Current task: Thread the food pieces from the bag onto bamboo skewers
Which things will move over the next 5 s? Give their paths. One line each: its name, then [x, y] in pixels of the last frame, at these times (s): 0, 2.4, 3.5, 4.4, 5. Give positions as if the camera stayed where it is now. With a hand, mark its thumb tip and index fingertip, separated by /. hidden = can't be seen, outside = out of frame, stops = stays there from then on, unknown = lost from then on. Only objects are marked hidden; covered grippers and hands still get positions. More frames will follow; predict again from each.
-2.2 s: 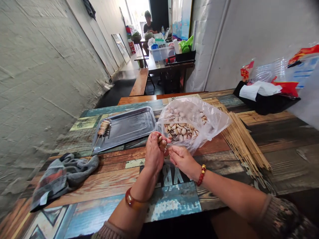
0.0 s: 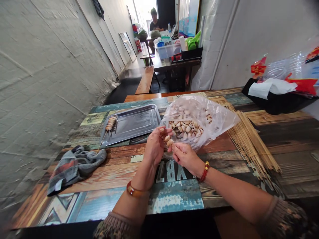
bamboo skewer with food pieces: [170, 145] [195, 135] [183, 153] [177, 152] [177, 150]
small pale food piece: hidden [192, 129] [168, 136] stops
right hand: [170, 146]/[169, 152] [189, 132]/[188, 129] [176, 142]/[173, 142] [172, 145]/[168, 140] [173, 144]/[169, 140]

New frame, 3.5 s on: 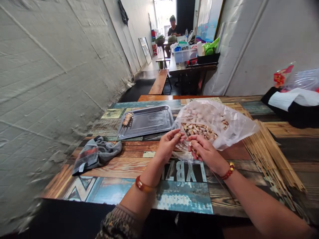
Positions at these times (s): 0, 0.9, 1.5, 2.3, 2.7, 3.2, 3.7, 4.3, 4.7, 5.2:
bamboo skewer with food pieces: [196, 153] [190, 152] stops
left hand: [182, 135]/[181, 131] [181, 134]/[183, 132] [185, 134]/[185, 133] [185, 135]/[185, 136] [177, 131]/[178, 128] [188, 140]/[189, 140] [179, 133]/[179, 131] [185, 136]/[186, 135] [185, 135]/[186, 135] [184, 135]/[185, 133]
right hand: [190, 141]/[186, 142] [186, 144]/[181, 139] [187, 143]/[182, 139] [188, 142]/[184, 135] [186, 145]/[182, 136] [188, 142]/[182, 139] [188, 143]/[182, 136] [190, 141]/[184, 135] [189, 142]/[184, 134] [188, 144]/[185, 132]

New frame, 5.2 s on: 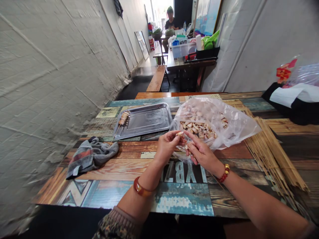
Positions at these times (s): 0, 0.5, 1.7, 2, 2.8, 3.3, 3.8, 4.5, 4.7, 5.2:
bamboo skewer with food pieces: [189, 151] [190, 150] [189, 150] [188, 149] [188, 150] [189, 151] [190, 152] [189, 150] [185, 146] [177, 143]
small pale food piece: [180, 133] [180, 133] [181, 135] [182, 136] [183, 134] [185, 137] [184, 136] [180, 136] [179, 136] hidden
left hand: [183, 135]/[184, 133] [185, 135]/[184, 133] [185, 137]/[185, 134] [187, 138]/[187, 135] [184, 135]/[188, 137] [189, 139]/[189, 141] [186, 136]/[189, 141] [190, 139]/[191, 143] [184, 135]/[185, 138] [169, 128]/[170, 131]
right hand: [187, 145]/[184, 132] [188, 144]/[184, 132] [188, 145]/[184, 133] [188, 143]/[184, 135] [188, 144]/[183, 132] [187, 142]/[184, 138] [192, 138]/[183, 133] [189, 143]/[183, 135] [187, 145]/[184, 133] [184, 150]/[180, 144]

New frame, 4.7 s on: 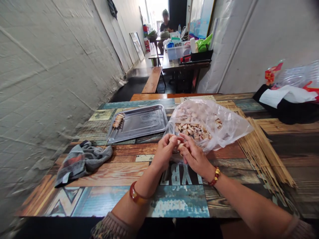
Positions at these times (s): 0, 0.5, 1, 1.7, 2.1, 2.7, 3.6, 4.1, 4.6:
bamboo skewer with food pieces: [180, 149] [172, 145] [174, 147] [174, 146] [176, 146] [178, 144] [175, 150] [178, 145] [176, 151]
left hand: [178, 137]/[180, 140] [164, 130]/[165, 133] [166, 131]/[168, 135] [169, 133]/[173, 135] [174, 136]/[177, 139] [175, 137]/[180, 139] [164, 130]/[168, 133] [168, 132]/[177, 134] [176, 139]/[180, 141]
right hand: [182, 148]/[179, 135] [179, 152]/[175, 146] [179, 154]/[177, 162] [180, 153]/[177, 160] [179, 154]/[179, 161] [180, 150]/[181, 158] [178, 154]/[176, 160] [179, 149]/[177, 156] [187, 143]/[184, 141]

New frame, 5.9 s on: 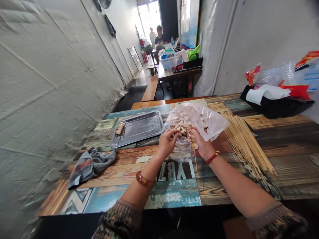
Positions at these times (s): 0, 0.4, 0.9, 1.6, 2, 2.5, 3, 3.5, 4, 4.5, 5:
bamboo skewer with food pieces: hidden [193, 146] [190, 154] [183, 159] [184, 159] [184, 158] [184, 159] stops
small pale food piece: hidden [185, 128] [176, 137] [172, 140] stops
left hand: [178, 134]/[180, 132] [186, 130]/[186, 132] [178, 138]/[178, 140] [174, 143]/[173, 143] [172, 140]/[173, 142] stops

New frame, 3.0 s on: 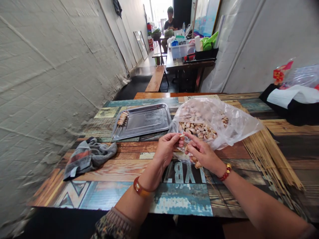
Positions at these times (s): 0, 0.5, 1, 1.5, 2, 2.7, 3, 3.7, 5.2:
bamboo skewer with food pieces: [196, 162] [195, 163] [195, 163] [195, 164] [195, 164] [195, 165] [195, 164] [191, 159] [178, 146]
small pale food piece: [182, 135] [181, 135] [181, 136] [182, 136] [183, 137] [183, 138] [184, 139] [185, 140] [169, 131]
left hand: [181, 136]/[182, 137] [182, 136]/[183, 137] [181, 136]/[182, 136] [182, 137]/[183, 137] [182, 137]/[183, 139] [184, 138]/[184, 141] [185, 139]/[184, 142] [189, 142]/[187, 142] [178, 134]/[181, 135]
right hand: [187, 147]/[183, 134] [187, 147]/[183, 133] [187, 147]/[183, 133] [187, 148]/[183, 135] [187, 147]/[183, 134] [187, 148]/[183, 138] [187, 147]/[184, 139] [194, 138]/[187, 131] [180, 155]/[185, 165]

